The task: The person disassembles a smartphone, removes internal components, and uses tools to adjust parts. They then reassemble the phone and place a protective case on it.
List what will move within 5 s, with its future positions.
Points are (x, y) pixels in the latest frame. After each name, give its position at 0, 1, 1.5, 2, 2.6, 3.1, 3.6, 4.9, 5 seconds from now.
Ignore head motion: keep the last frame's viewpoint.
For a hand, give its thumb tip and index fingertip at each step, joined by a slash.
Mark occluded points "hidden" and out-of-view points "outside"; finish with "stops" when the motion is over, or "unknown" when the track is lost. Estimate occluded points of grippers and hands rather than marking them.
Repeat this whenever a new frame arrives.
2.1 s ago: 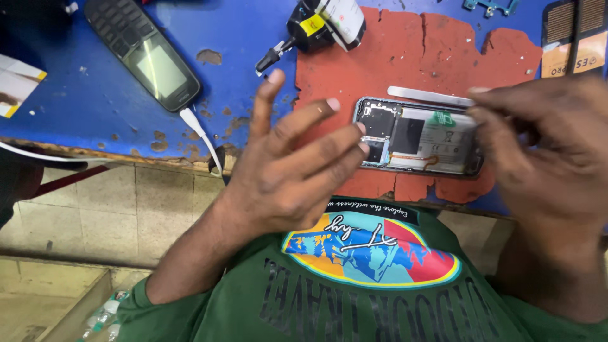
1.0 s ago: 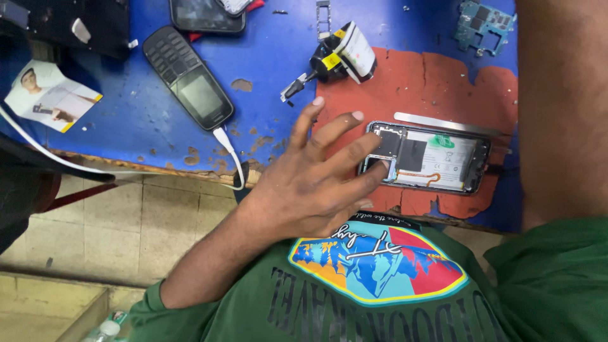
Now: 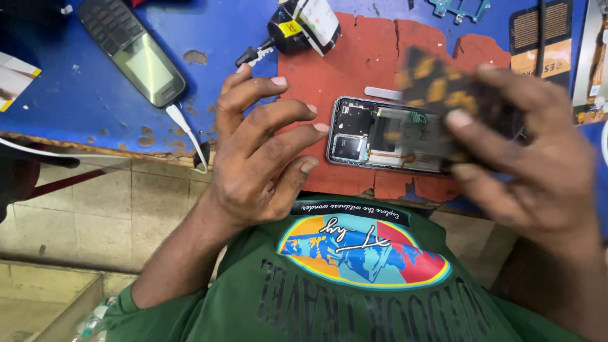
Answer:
smartphone: (391, 136) (388, 135) (389, 135) (390, 134) (391, 137) (401, 137) (405, 138) (416, 136) (415, 136)
dark phone back cover with gold leaf pattern: (458, 106) (389, 133) (390, 134) (391, 133) (391, 136) (402, 138) (408, 140) (444, 145) (444, 144)
left hand: (315, 157)/(318, 134) (332, 156)/(337, 127) (331, 164)/(342, 147) (331, 155)/(350, 130) (333, 159)/(348, 131) (378, 169)/(390, 140) (387, 161)/(391, 144) (414, 171)/(433, 138) (410, 178)/(435, 138)
right hand: (461, 167)/(462, 121) (406, 190)/(380, 156) (417, 196)/(383, 154) (424, 201)/(381, 157) (428, 198)/(407, 164) (437, 206)/(406, 167) (443, 187)/(440, 162) (449, 182)/(462, 156) (445, 184)/(457, 155)

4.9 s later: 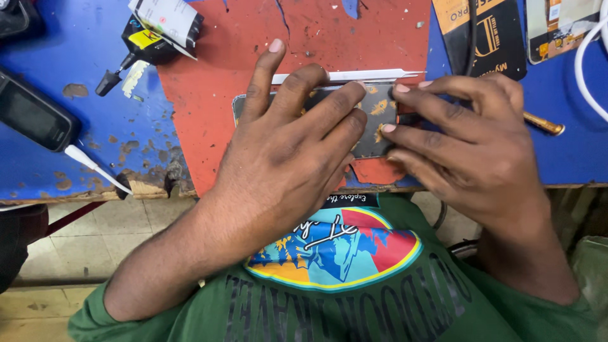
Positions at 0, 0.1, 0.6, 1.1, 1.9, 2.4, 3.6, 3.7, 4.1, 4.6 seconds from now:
smartphone: (328, 122) (326, 121) (320, 125) (329, 130) (317, 131) (320, 128) (320, 129) (322, 129) (324, 125) (336, 115)
dark phone back cover with gold leaf pattern: (371, 122) (371, 121) (369, 121) (352, 127) (317, 131) (320, 128) (320, 129) (322, 129) (324, 125) (336, 115)
left hand: (345, 157)/(350, 118) (341, 166)/(352, 118) (338, 167)/(349, 124) (326, 170)/(336, 117) (256, 174)/(235, 126) (252, 180)/(240, 166) (252, 175)/(237, 149) (254, 175)/(241, 144) (254, 178)/(245, 178) (256, 202)/(253, 197)
right hand: (391, 160)/(394, 130) (386, 163)/(388, 130) (389, 164)/(385, 134) (388, 168)/(383, 140) (395, 164)/(391, 139) (398, 160)/(398, 134) (395, 161)/(396, 135) (397, 160)/(398, 134) (399, 159)/(397, 130) (397, 157)/(395, 128)

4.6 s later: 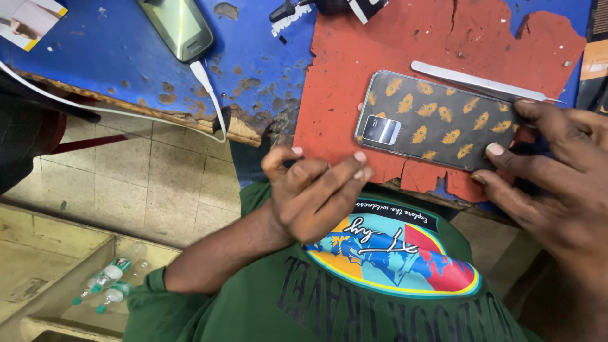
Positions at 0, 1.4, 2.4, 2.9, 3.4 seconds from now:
smartphone: (437, 122) (436, 162) outside outside outside
dark phone back cover with gold leaf pattern: (437, 122) (437, 156) hidden hidden hidden
left hand: (354, 178)/(358, 172) (378, 179)/(398, 137) outside outside outside
right hand: (485, 178)/(502, 149) (483, 179)/(477, 151) outside (607, 32)/outside (606, 32)/outside

